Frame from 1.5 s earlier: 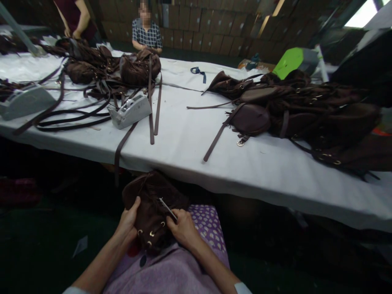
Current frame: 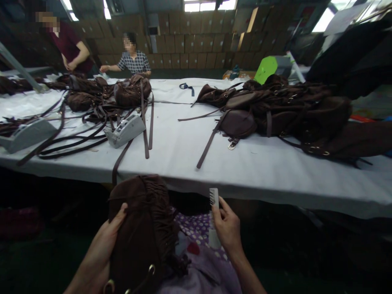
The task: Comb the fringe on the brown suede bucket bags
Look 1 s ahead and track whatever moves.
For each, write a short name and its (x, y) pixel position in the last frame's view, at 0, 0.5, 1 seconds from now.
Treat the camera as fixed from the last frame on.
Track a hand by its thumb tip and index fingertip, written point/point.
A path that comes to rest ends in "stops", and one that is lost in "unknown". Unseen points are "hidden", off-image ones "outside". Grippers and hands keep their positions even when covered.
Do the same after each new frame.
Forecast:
brown suede fringed bucket bag: (141, 235) (153, 226) (144, 224)
small white comb: (214, 209) (185, 189) (197, 195)
left hand: (131, 208)/(137, 207) (139, 208)/(143, 205) (129, 201)/(136, 199)
right hand: (215, 205)/(216, 197) (188, 201)/(186, 186) (198, 203)/(202, 188)

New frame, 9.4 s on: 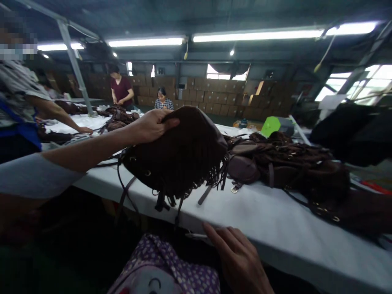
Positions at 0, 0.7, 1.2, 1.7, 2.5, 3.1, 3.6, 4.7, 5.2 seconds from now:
brown suede fringed bucket bag: (176, 152) (91, 111) (55, 125) (32, 110) outside (43, 131) (51, 100) (30, 114) (103, 190)
small white comb: (197, 236) (126, 228) (80, 223) (76, 216) (83, 200) (86, 229) (110, 235) hidden (200, 194)
left hand: (181, 121)/(183, 123) (158, 62)/(157, 76) (91, 58)/(92, 71) (68, 58)/(70, 65) (2, 36)/(19, 57) (71, 73)/(81, 85) (76, 52)/(79, 60) (48, 11)/(63, 43) (150, 144)/(151, 149)
right hand: (219, 243)/(203, 227) (138, 176)/(130, 175) (99, 225)/(85, 224) (100, 202)/(83, 202) (100, 196)/(95, 196) (107, 228)/(94, 227) (122, 228)/(115, 230) unknown

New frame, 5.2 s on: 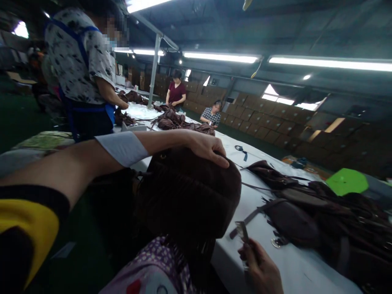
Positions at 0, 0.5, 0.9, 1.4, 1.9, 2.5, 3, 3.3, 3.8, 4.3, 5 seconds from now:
brown suede fringed bucket bag: (187, 200) (201, 207) (196, 203) (196, 203) (196, 203) (196, 203) (193, 202) (196, 198) (200, 198) (199, 202) (197, 198)
small white comb: (243, 235) (218, 211) (209, 207) (209, 210) (209, 210) (188, 209) (185, 226) (194, 211) (191, 210) (182, 227) (185, 218)
left hand: (227, 168)/(219, 170) (223, 195)/(218, 191) (211, 182)/(211, 180) (182, 206)/(183, 212) (167, 202)/(166, 208) (182, 222)/(183, 228) (179, 205)/(178, 208) (191, 188)/(191, 185) (195, 184)/(192, 186) (196, 185)/(194, 186) (194, 183)/(193, 173)
right hand: (244, 244)/(242, 239) (222, 218)/(220, 215) (212, 210)/(211, 210) (211, 212)/(211, 214) (211, 214)/(210, 213) (198, 217)/(191, 209) (194, 229)/(189, 226) (205, 215)/(198, 209) (202, 213)/(194, 210) (194, 236)/(185, 226) (191, 222)/(188, 222)

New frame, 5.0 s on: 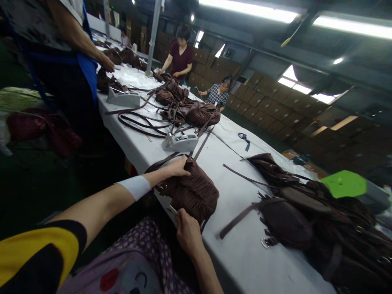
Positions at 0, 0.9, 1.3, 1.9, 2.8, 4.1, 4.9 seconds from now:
small white comb: (174, 212) (182, 205) (185, 202) (174, 211) (187, 199) (224, 236) (195, 215)
left hand: (189, 173)/(189, 161) (189, 197)/(195, 182) (189, 184)/(195, 184) (190, 192)/(195, 185) (193, 186)/(196, 182) (198, 209)/(206, 193) (201, 204)/(205, 204)
right hand: (180, 217)/(177, 217) (135, 254)/(136, 254) (191, 208)/(186, 205) (182, 216)/(177, 217) (195, 203)/(190, 200) (226, 239)/(225, 231) (202, 224)/(195, 215)

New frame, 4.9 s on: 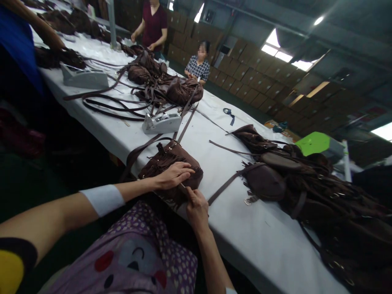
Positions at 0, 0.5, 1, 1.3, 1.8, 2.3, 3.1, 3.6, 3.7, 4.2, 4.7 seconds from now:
small white comb: (183, 189) (173, 204) (147, 233) (189, 229) (202, 225) (183, 195) (179, 179) (162, 213) (161, 216) (154, 231) (165, 195)
left hand: (187, 179)/(191, 178) (188, 182)/(193, 178) (190, 181)/(193, 176) (186, 180)/(187, 176) (190, 202)/(183, 205) (191, 206)/(184, 213) (186, 170)/(189, 170) (185, 173)/(189, 171) (185, 173)/(189, 171) (186, 184)/(190, 170) (185, 174)/(189, 170)
right hand: (190, 197)/(183, 189) (182, 208)/(174, 203) (156, 242)/(152, 232) (193, 235)/(191, 227) (204, 228)/(203, 220) (188, 202)/(188, 188) (189, 193)/(181, 179) (174, 218)/(165, 210) (170, 223)/(160, 214) (166, 241)/(157, 226) (175, 199)/(168, 192)

